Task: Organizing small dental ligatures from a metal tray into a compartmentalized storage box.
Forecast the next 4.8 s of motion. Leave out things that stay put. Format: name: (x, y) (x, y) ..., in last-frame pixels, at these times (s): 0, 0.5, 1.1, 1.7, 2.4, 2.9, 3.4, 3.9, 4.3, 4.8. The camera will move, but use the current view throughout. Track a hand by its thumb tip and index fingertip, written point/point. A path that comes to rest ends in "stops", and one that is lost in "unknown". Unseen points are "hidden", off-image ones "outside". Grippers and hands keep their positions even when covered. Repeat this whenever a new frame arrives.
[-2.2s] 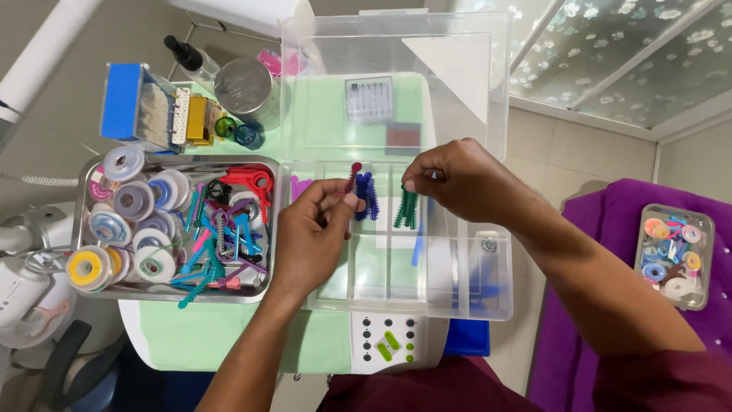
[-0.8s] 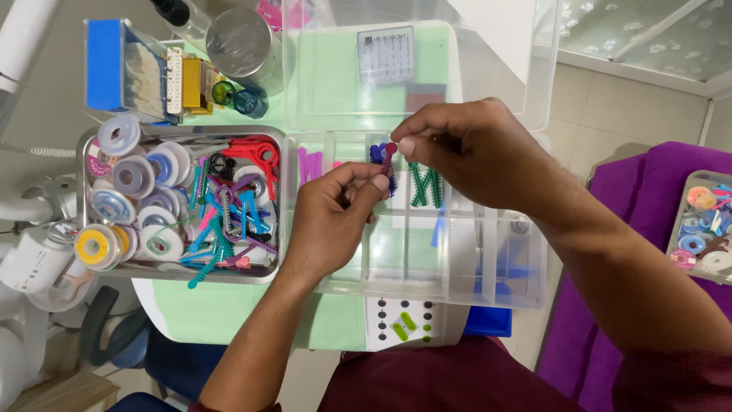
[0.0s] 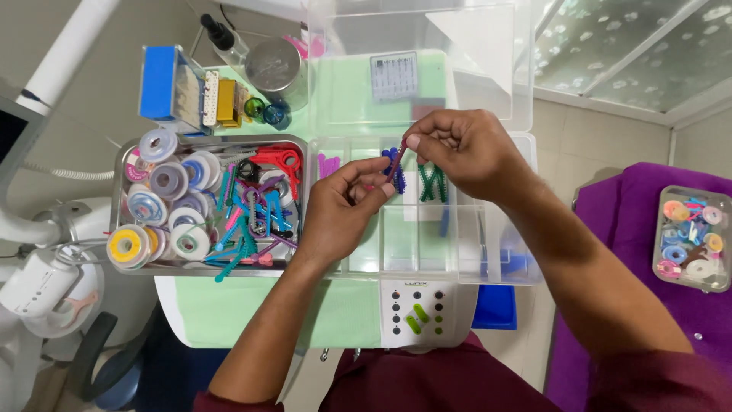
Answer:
maroon ligature stick: (398, 158) (408, 169) (451, 185) (429, 193) (382, 211) (395, 214) (370, 211) (394, 209) (410, 214) (486, 171)
maroon ligature stick: hidden hidden hidden hidden hidden hidden (329, 206) (386, 211) (407, 214) (486, 170)
left hand: (390, 190)/(387, 163) (398, 197)/(401, 175) (443, 214)/(439, 196) (333, 210)/(332, 191) (238, 196)/(241, 195) (240, 200)/(240, 197) (316, 197)/(322, 179) (386, 200)/(393, 159) (408, 202)/(413, 156) (377, 187)/(372, 146)
right hand: (411, 140)/(409, 147) (438, 171)/(426, 150) (457, 195)/(448, 192) (437, 182)/(431, 181) (394, 203)/(389, 199) (411, 206)/(409, 201) (380, 194)/(377, 186) (405, 196)/(400, 191) (422, 197)/(415, 187) (502, 156)/(495, 152)

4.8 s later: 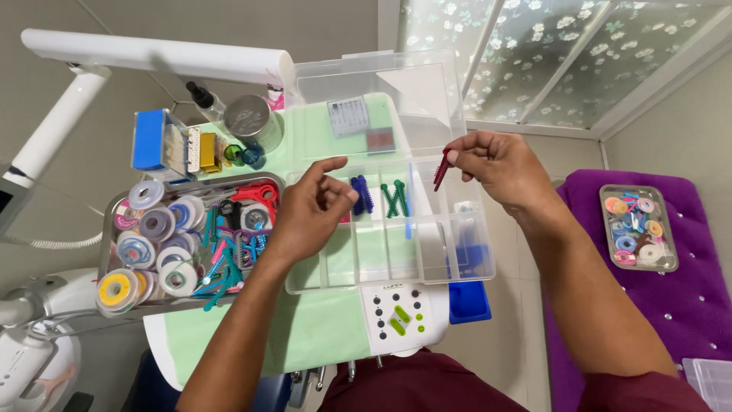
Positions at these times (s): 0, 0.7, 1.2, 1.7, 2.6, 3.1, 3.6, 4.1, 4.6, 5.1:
maroon ligature stick: (441, 171) (429, 195) (435, 194) (428, 181) stops
maroon ligature stick: (439, 168) (423, 191) (427, 194) (427, 194) hidden hidden hidden hidden hidden hidden
purple ring-ended ligature stick: (256, 229) (256, 229) (256, 229) (256, 229) (256, 229) (256, 229) (211, 222) (273, 241) (355, 220) (373, 200)
left hand: (353, 195)/(345, 163) (315, 216)/(305, 186) (311, 223)/(299, 193) (264, 235)/(252, 212) (237, 252)/(235, 225) (245, 246)/(247, 234) (201, 237)/(209, 222) (246, 259)/(262, 242) (307, 229)/(312, 209) (174, 234)/(172, 225)
right hand: (451, 156)/(446, 155) (438, 184)/(424, 176) (432, 172)/(428, 172) (445, 195)/(426, 183) (426, 187)/(427, 177) (357, 225)/(359, 217) (305, 239)/(308, 232) (285, 251)/(278, 228) (365, 242)/(363, 232) (382, 212)/(381, 205)

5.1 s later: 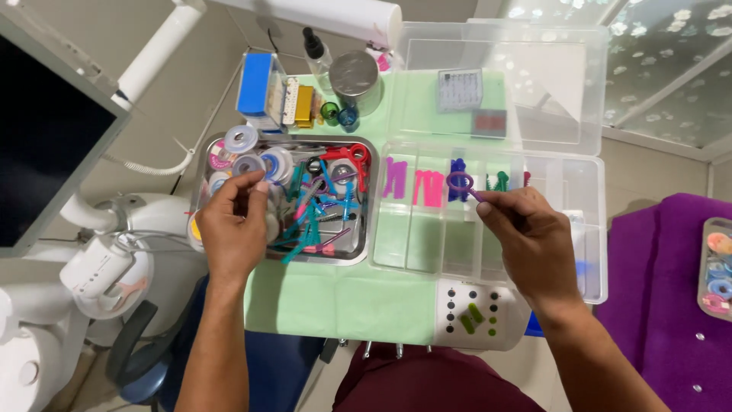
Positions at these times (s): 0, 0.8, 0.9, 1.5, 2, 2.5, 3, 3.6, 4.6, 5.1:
purple ring-ended ligature stick: (470, 191) (402, 226) (395, 232) (388, 237) stops
red ring-ended ligature stick: hidden hidden hidden (359, 160) (359, 160) (359, 160) (369, 158) (426, 224) (416, 241) (420, 245)
left hand: (262, 184)/(261, 173) (401, 204)/(401, 198) (399, 211)/(399, 205) (379, 206)/(382, 200) (293, 202)/(287, 186) (360, 156)/(339, 162) (369, 142)/(357, 155) (416, 204)/(397, 208) (302, 196)/(295, 191) (317, 189)/(309, 173)
right hand: (482, 207)/(481, 199) (419, 237)/(417, 224) (439, 226)/(437, 213) (515, 192)/(510, 183) (507, 185)/(508, 178) (472, 196)/(474, 186) (497, 200)/(498, 189) (440, 204)/(439, 200) (421, 224)/(426, 220) (451, 207)/(455, 199)

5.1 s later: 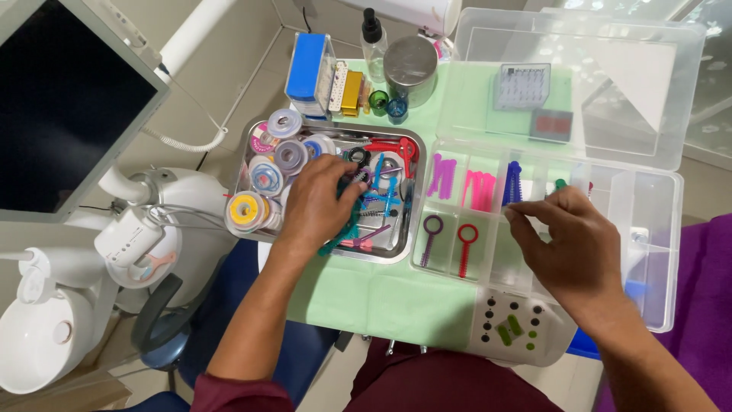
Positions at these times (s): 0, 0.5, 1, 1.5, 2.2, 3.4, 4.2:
light blue ligature stick: hidden (378, 171) (373, 168) (410, 184) (454, 198) (638, 170) (665, 188)
light blue ligature stick: hidden (396, 202) (396, 202) hidden hidden (628, 173) (649, 189)
left hand: (362, 186)/(354, 169) (374, 180)/(369, 174) (373, 179)/(364, 175) (408, 199)/(403, 195) (391, 205)/(383, 205) (373, 205)/(366, 204) (391, 217)/(383, 210)
right hand: (509, 216)/(513, 208) (514, 215)/(519, 205) (482, 219)/(484, 213) (427, 206)/(427, 199) (478, 197)/(468, 186) (664, 171)/(657, 166) (678, 175)/(665, 172)

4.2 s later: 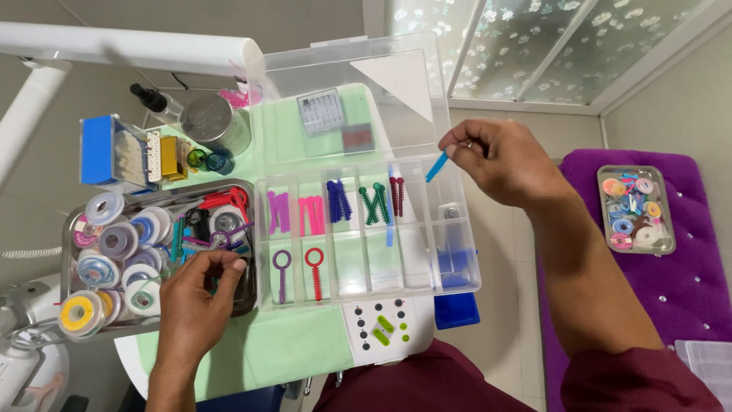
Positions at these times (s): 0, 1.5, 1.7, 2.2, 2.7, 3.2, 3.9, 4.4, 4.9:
light blue ligature stick: (437, 166) (441, 200) stops
light blue ligature stick: (439, 167) (448, 200) (448, 200) hidden hidden hidden hidden hidden hidden
teal ligature stick: hidden hidden hidden hidden hidden hidden (190, 288) (204, 275) (251, 256)
left hand: (239, 263)/(233, 258) (243, 265)/(237, 262) (221, 264)/(213, 257) (182, 276)/(176, 266) (205, 320)/(193, 310) (175, 317)/(172, 312) (205, 294)/(195, 274) (209, 290)/(197, 262) (193, 292)/(173, 264)
right hand: (451, 150)/(448, 150) (445, 176)/(441, 175) (457, 167)/(455, 163) (416, 201)/(416, 191) (291, 261)/(288, 252) (233, 277)/(237, 275) (216, 277)/(219, 270) (239, 262)/(249, 256) (269, 247)/(277, 242)

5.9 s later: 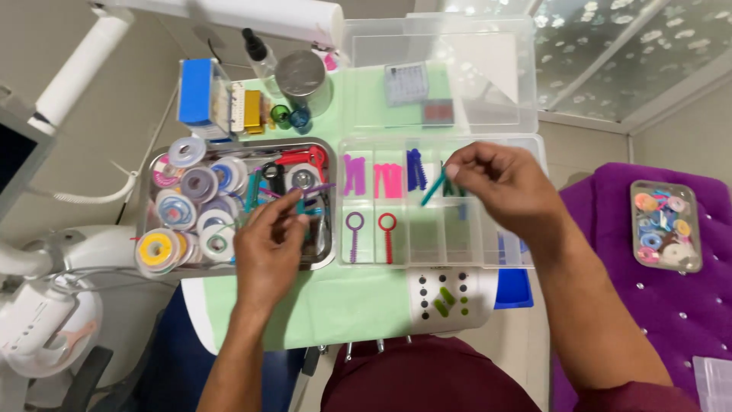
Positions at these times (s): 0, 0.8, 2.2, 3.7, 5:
teal ligature stick: (435, 188) (475, 200) (419, 247) stops
teal ligature stick: hidden hidden hidden (414, 206) (433, 240)
left hand: (303, 218)/(298, 194) (333, 275)/(315, 251) (308, 276)/(295, 270) (301, 268)/(291, 266) (258, 195)/(249, 187)
right hand: (450, 177)/(444, 180) (483, 180)/(482, 182) (370, 207)/(370, 211) (437, 190)/(421, 186) (461, 204)/(455, 197)

